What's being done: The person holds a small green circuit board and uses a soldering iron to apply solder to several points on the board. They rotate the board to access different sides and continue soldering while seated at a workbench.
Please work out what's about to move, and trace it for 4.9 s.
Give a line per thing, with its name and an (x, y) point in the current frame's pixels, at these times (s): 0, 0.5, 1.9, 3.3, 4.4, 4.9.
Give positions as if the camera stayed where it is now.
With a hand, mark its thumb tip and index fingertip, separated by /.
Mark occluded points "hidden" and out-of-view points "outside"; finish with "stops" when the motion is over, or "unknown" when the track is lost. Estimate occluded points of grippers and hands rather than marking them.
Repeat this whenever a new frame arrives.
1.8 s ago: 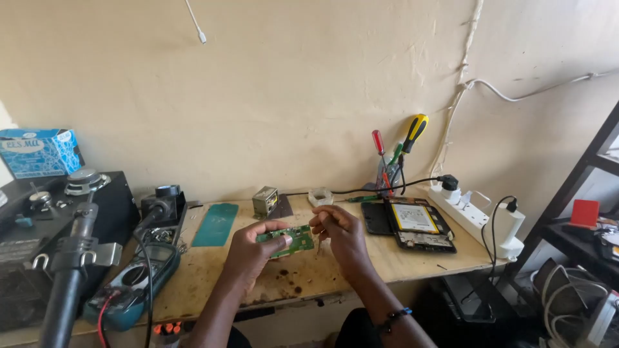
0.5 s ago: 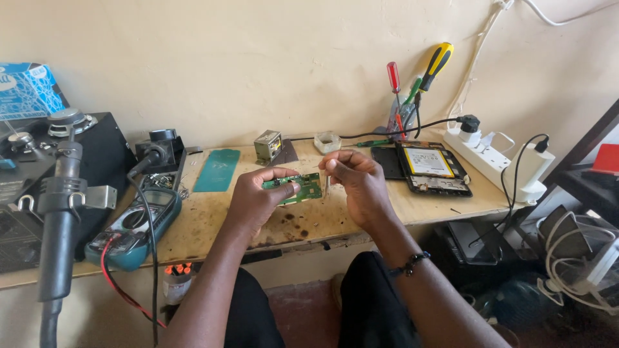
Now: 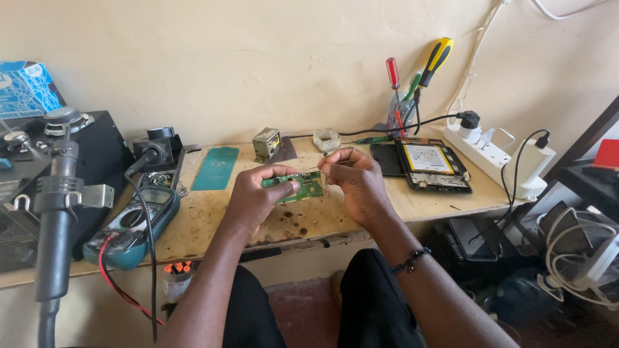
right hand: (325, 169)/(330, 161) (319, 172)/(324, 161) (313, 179)/(310, 172) (310, 176)/(309, 171) stops

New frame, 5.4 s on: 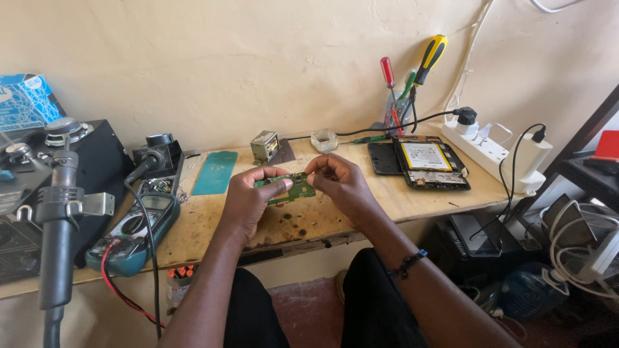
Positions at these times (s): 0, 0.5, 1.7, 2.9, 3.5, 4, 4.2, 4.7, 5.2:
small green circuit board: (288, 188) (288, 187) (289, 190) (288, 185) (284, 182) (284, 183) (285, 184) (283, 175) (286, 176)
left hand: (289, 183)/(286, 172) (289, 183)/(286, 173) (291, 184)/(287, 174) (291, 181)/(285, 170) (287, 177)/(285, 170) (285, 182)/(289, 165) (284, 181)/(291, 168) (286, 176)/(283, 163) (297, 193)/(286, 155)
right hand: (307, 179)/(307, 171) (307, 177)/(309, 170) (313, 180)/(309, 174) (328, 164)/(316, 154) (310, 173)/(302, 177) (311, 171)/(305, 178) (309, 173)/(302, 179) (314, 163)/(301, 164) (304, 187)/(306, 155)

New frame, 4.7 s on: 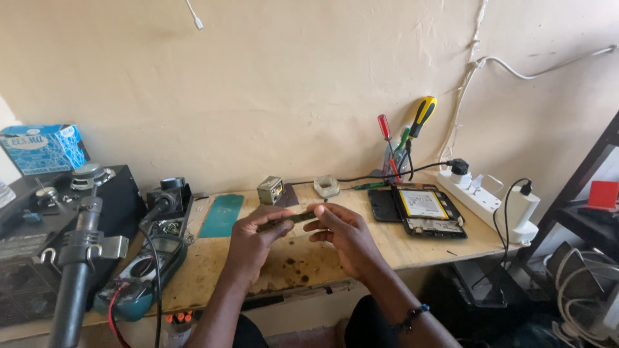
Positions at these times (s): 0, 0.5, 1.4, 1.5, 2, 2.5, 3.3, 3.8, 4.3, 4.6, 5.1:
small green circuit board: (289, 219) (292, 220) (293, 221) (294, 220) (293, 221) (284, 213) (283, 220) (282, 222) (277, 216) (275, 218) (277, 222)
thin solder wire: hidden hidden hidden hidden hidden hidden hidden hidden (306, 208) (306, 208) (301, 225)
left hand: (292, 221)/(290, 207) (302, 237)/(292, 200) (302, 238)/(293, 207) (303, 237)/(293, 205) (304, 236)/(293, 213) (300, 227)/(272, 187) (292, 219)/(274, 208) (294, 221)/(287, 215) (287, 213)/(283, 209) (287, 221)/(287, 211) (285, 222)/(285, 217)
right hand: (318, 209)/(306, 208) (309, 231)/(311, 200) (311, 232)/(313, 201) (311, 232)/(313, 201) (312, 231)/(314, 203) (305, 227)/(302, 211) (307, 224)/(295, 225) (308, 223)/(296, 223) (323, 220)/(315, 210) (321, 218)/(315, 215) (311, 236)/(305, 234)

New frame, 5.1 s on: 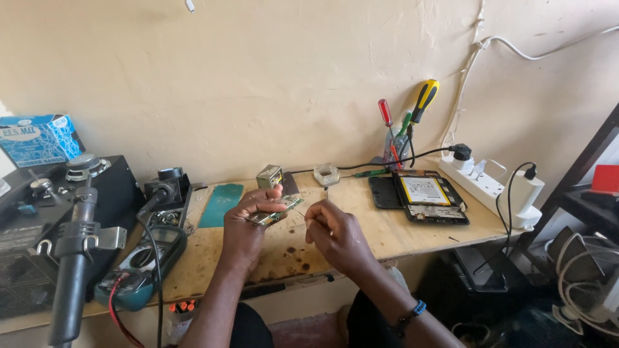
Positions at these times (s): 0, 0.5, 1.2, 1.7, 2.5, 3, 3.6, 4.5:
small green circuit board: (276, 210) (276, 207) (277, 203) (277, 202) (278, 203) (277, 205) (272, 190) (275, 167)
left hand: (284, 210)/(284, 205) (282, 207)/(283, 204) (289, 206)/(282, 193) (290, 204)/(284, 192) (290, 205)/(283, 195) (289, 207)/(280, 200) (282, 189)/(280, 184) (279, 167)/(281, 164)
right hand: (310, 223)/(305, 222) (307, 219)/(301, 217) (304, 215)/(298, 209) (304, 216)/(297, 208) (306, 214)/(298, 207) (321, 203)/(313, 196) (318, 185)/(316, 183) (291, 170)/(291, 165)

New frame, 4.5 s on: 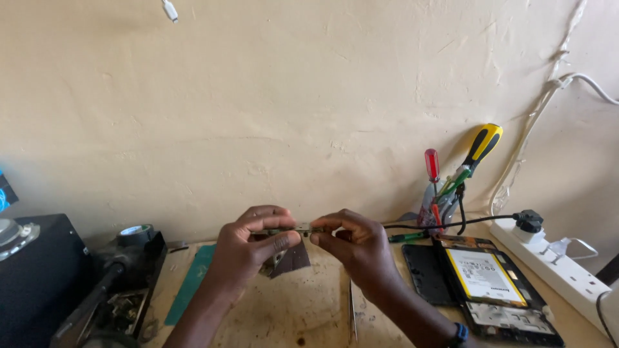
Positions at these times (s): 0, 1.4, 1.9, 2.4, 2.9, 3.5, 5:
small green circuit board: (288, 231) (287, 216) (298, 218) (299, 227) (293, 231) (288, 227) (285, 230)
left hand: (295, 235)/(297, 226) (294, 237)/(293, 234) (300, 239)/(301, 230) (299, 241)/(298, 233) (295, 233)/(293, 229) (283, 225)/(279, 217) (285, 229)/(285, 220)
right hand: (310, 236)/(311, 229) (330, 225)/(324, 208) (332, 218)/(320, 208) (332, 212)/(316, 210) (333, 213)/(315, 209) (331, 215)/(313, 209) (311, 243)/(301, 242)

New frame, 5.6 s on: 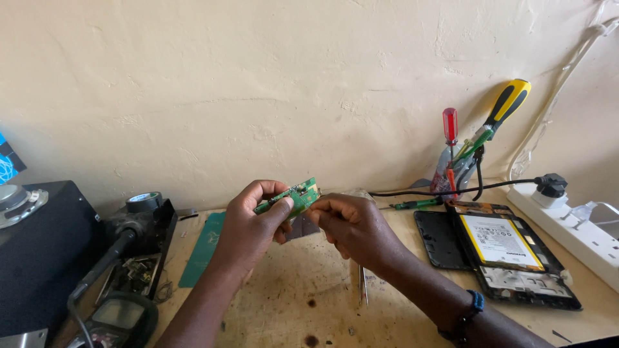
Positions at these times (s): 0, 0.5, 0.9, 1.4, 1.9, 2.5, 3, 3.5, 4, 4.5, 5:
small green circuit board: (290, 200) (286, 208) (292, 206) (292, 206) (291, 206) (291, 207) (293, 209) (291, 209) (294, 211) (297, 212) (300, 213)
thin solder wire: hidden (298, 201) (302, 203) (301, 201) (301, 201) (302, 203) (301, 208) (304, 223) (303, 231) (306, 237) (309, 243)
left hand: (289, 200)/(288, 191) (289, 213)/(290, 202) (292, 215)/(295, 200) (291, 212)/(292, 199) (292, 211)/(292, 198) (294, 213)/(294, 199) (291, 212)/(292, 198) (285, 219)/(292, 213) (283, 228)/(296, 217) (284, 220)/(287, 214) (291, 225)/(305, 218)
right hand: (316, 215)/(306, 214) (307, 230)/(298, 231) (310, 227)/(301, 227) (313, 224)/(304, 229) (314, 225)/(304, 229) (314, 226)/(305, 230) (315, 231)/(302, 233) (309, 240)/(299, 240) (312, 242)/(305, 248) (242, 223)/(232, 226) (101, 288)/(95, 276)

